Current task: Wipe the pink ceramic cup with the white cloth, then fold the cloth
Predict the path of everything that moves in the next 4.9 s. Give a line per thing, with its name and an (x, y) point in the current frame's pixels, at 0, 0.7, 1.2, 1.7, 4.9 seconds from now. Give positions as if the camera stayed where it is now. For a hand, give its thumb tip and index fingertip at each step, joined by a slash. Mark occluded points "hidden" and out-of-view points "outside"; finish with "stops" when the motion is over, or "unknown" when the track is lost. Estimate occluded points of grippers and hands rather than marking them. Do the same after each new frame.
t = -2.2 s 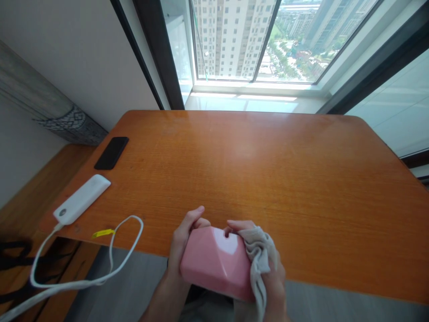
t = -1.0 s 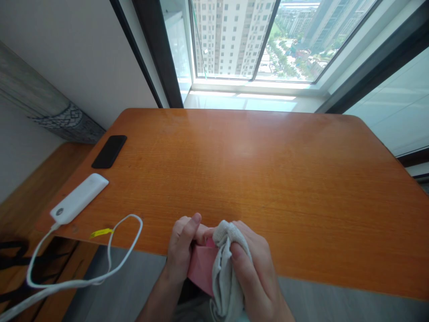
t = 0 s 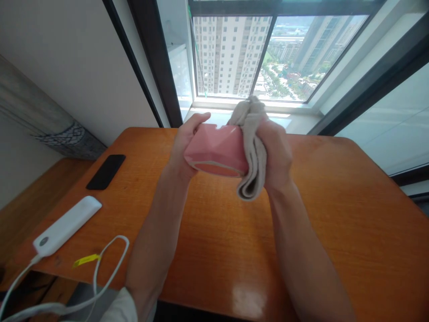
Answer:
pink ceramic cup: (217, 150) (208, 160) (212, 166) (205, 164) hidden
white cloth: (251, 148) (225, 152) (241, 162) (232, 164) (221, 159)
left hand: (207, 107)/(198, 135) (211, 104)/(192, 147) (214, 98)/(199, 143) (209, 108)/(199, 140) (213, 101)/(188, 154)
right hand: (261, 105)/(245, 144) (227, 126)/(234, 157) (235, 129)/(254, 166) (237, 127)/(243, 162) (243, 109)/(252, 152)

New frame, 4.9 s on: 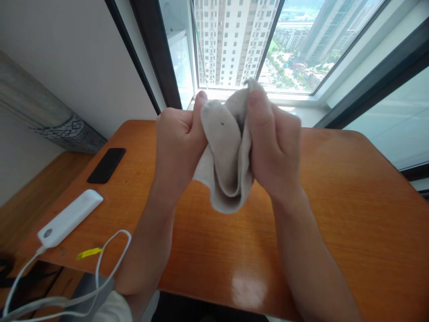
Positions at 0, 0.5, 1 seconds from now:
pink ceramic cup: hidden (208, 166) (206, 148)
white cloth: (227, 150) (251, 141) (234, 153)
left hand: (219, 84)/(191, 145) (222, 123)/(197, 147) (202, 89)/(190, 143)
right hand: (253, 92)/(261, 142) (261, 124)/(251, 131) (245, 130)/(235, 138)

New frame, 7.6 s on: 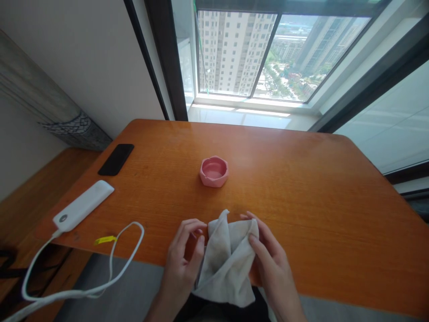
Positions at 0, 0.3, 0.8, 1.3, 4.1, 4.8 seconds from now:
pink ceramic cup: (214, 171) (214, 171) (231, 165) stops
white cloth: (227, 259) (224, 260) (224, 260) (224, 260) (224, 234) (222, 204)
left hand: (200, 238)/(205, 230) (204, 200)/(195, 175) (226, 177)/(222, 156) (218, 197)/(214, 200) (170, 262)/(176, 266) (193, 183)/(190, 185)
right hand: (251, 232)/(248, 215) (243, 200)/(245, 178) (233, 179)/(240, 155) (243, 198)/(246, 196) (288, 285)/(291, 293) (257, 188)/(258, 191)

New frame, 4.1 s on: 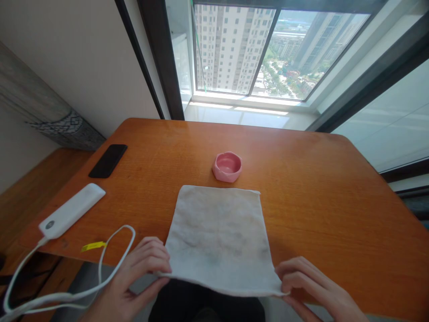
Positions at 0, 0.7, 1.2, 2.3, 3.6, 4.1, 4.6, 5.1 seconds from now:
white cloth: (220, 240) (218, 207) (219, 206) (221, 207) (213, 242) (225, 220) (228, 220) (224, 223)
left hand: (163, 271)/(169, 276) (188, 186)/(186, 188) (188, 186)/(191, 183) (181, 224)/(185, 227) (177, 276)/(184, 284) (220, 197)/(218, 197) (219, 216)/(226, 208) (214, 202)/(216, 193)
right hand: (285, 294)/(288, 302) (254, 190)/(255, 193) (260, 187)/(254, 182) (203, 247)/(189, 234) (230, 292)/(222, 292) (246, 213)/(249, 215) (242, 224)/(240, 203) (248, 216)/(246, 217)

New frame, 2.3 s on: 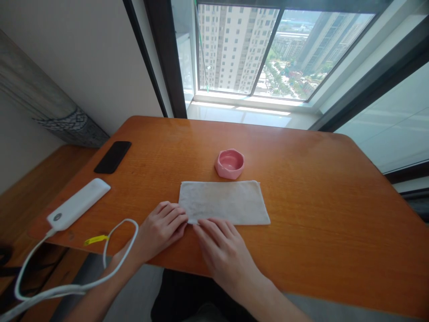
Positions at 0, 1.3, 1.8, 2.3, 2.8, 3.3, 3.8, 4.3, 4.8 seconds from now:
white cloth: (224, 202) (217, 236) (228, 216) (232, 215) (227, 219) (230, 225) (232, 272) (239, 311) (219, 206)
left hand: (184, 219)/(188, 221) (182, 267)/(189, 275) (223, 193)/(221, 194) (222, 211)/(229, 203) (218, 198)/(219, 189) (212, 221)/(218, 205) outside/(208, 316) (209, 243)/(216, 240) (218, 162)/(218, 162)
right hand: (206, 241)/(193, 228) (233, 285)/(226, 283) (249, 209)/(252, 211) (245, 220)/(243, 199) (251, 212)/(249, 213) (260, 254)/(256, 260) unknown

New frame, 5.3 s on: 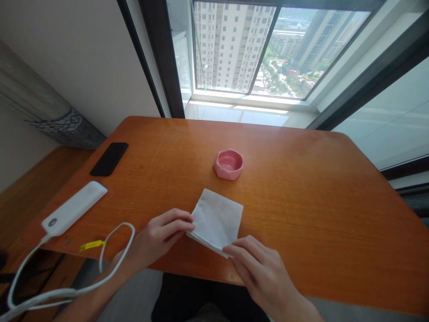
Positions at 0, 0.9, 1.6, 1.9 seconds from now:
white cloth: (216, 222) (217, 227) (225, 232) (254, 209)
left hand: (185, 224)/(195, 228) (210, 221)/(221, 197) (229, 194)/(226, 199) (236, 179)/(242, 181)
right hand: (237, 254)/(224, 252) (216, 228)/(220, 200) (219, 241)/(241, 209) (243, 212)/(255, 181)

